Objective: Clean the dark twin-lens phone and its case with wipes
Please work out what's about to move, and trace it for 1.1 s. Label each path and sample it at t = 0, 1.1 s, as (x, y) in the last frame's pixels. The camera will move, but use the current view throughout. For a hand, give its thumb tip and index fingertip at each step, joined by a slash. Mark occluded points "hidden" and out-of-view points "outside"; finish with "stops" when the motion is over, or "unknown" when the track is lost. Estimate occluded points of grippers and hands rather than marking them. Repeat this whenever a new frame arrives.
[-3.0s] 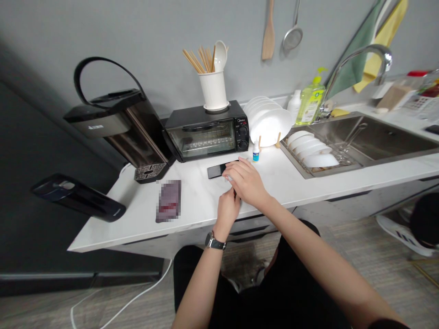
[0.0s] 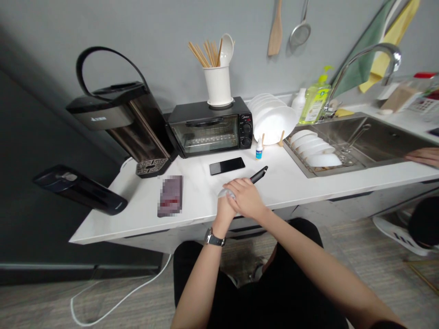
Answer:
black phone case: (252, 179) (245, 185)
white wet wipe: (226, 193) (250, 169)
left hand: (236, 191)/(241, 193) (241, 187)/(244, 185)
right hand: (227, 194)/(223, 189) (250, 171)/(247, 173)

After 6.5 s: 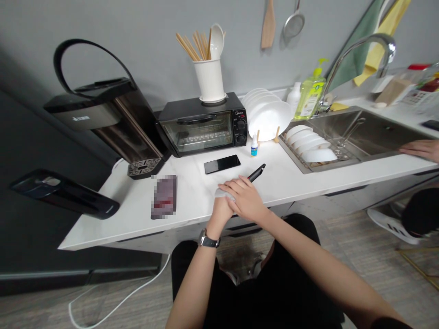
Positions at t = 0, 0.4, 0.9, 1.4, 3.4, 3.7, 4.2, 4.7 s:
black phone case: (251, 177) (242, 183) (246, 182) (254, 178) (252, 178) (246, 182) (242, 182) hidden
white wet wipe: (223, 193) (246, 169) (256, 164) (227, 191) (223, 193) (255, 162) (239, 176) (222, 192)
left hand: (233, 193)/(239, 190) (238, 187)/(242, 184) (241, 188)/(246, 183) (234, 193)/(241, 192) (233, 194)/(238, 197) (240, 188)/(244, 183) (237, 190)/(242, 190) unknown
right hand: (226, 199)/(216, 188) (247, 171)/(240, 167) (256, 167)/(252, 169) (231, 194)/(223, 187) (224, 195)/(218, 188) (255, 163)/(252, 167) (242, 177)/(237, 176) (223, 193)/(217, 189)

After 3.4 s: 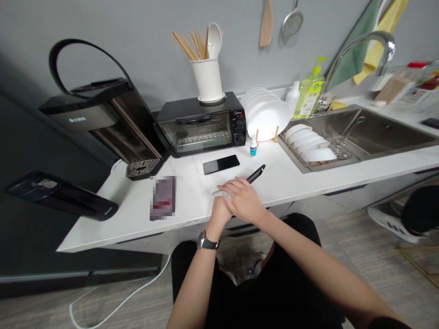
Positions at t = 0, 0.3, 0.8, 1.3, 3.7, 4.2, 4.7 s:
black phone case: (251, 178) (245, 183) (242, 183) hidden (239, 177) (238, 179) hidden
white wet wipe: (222, 194) (255, 162) (238, 177) (221, 193) (237, 157) (237, 162) (223, 176)
left hand: (232, 195)/(237, 198) (239, 188)/(244, 183) (236, 191)/(241, 190) unknown
right hand: (223, 196)/(217, 189) (254, 163)/(252, 168) (241, 177)/(236, 177) (222, 194)/(216, 190) (242, 155)/(236, 166) (239, 155)/(237, 165) (219, 177)/(219, 176)

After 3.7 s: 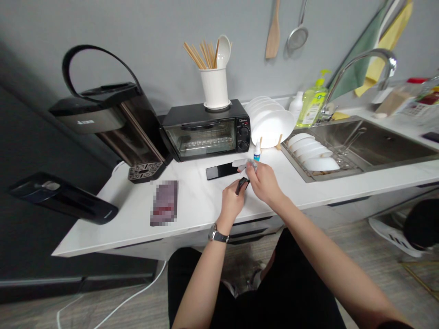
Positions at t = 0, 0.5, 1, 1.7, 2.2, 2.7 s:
white wet wipe: (243, 164) (242, 170) (228, 184) (229, 185) (250, 168) (243, 173)
right hand: (247, 163)/(241, 173) (245, 163)/(242, 173) (224, 184)/(224, 183) (227, 182)/(224, 184) (253, 159)/(244, 169) (244, 169)/(242, 176)

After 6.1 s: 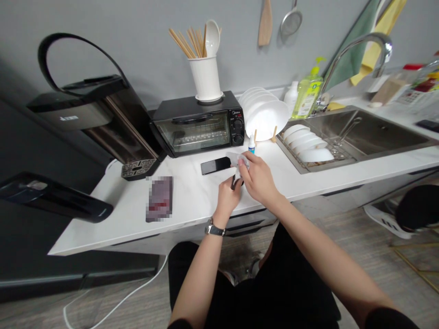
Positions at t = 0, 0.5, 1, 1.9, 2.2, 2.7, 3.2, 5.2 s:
black phone case: (237, 182) (238, 180) (242, 180) (248, 179) (243, 184) (242, 185) hidden (252, 176)
white wet wipe: (241, 164) (242, 163) (229, 179) (230, 185) (251, 167) (249, 168) (221, 191) (223, 189)
right hand: (239, 160)/(233, 167) (243, 152)/(240, 167) (226, 178)/(228, 178) (231, 185)/(228, 181) (251, 168)/(249, 172) (249, 169)/(246, 171) (221, 197)/(214, 186) (224, 189)/(218, 183)

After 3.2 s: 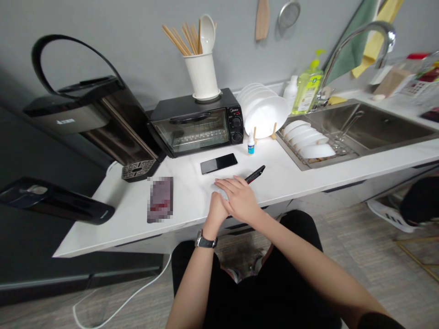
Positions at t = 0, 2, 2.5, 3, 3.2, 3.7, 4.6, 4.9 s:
black phone case: hidden (252, 174) (246, 181) (254, 177) (246, 181) (252, 178) (253, 178) (245, 182)
white wet wipe: (221, 190) (223, 188) (258, 163) (227, 188) (259, 160) (220, 194) (220, 196) (254, 161)
right hand: (221, 196)/(214, 185) (224, 188)/(218, 182) (259, 163)/(254, 168) (227, 192)/(221, 183) (259, 161)/(255, 165) (219, 199)/(213, 189) (219, 202)/(212, 192) (255, 163)/(252, 163)

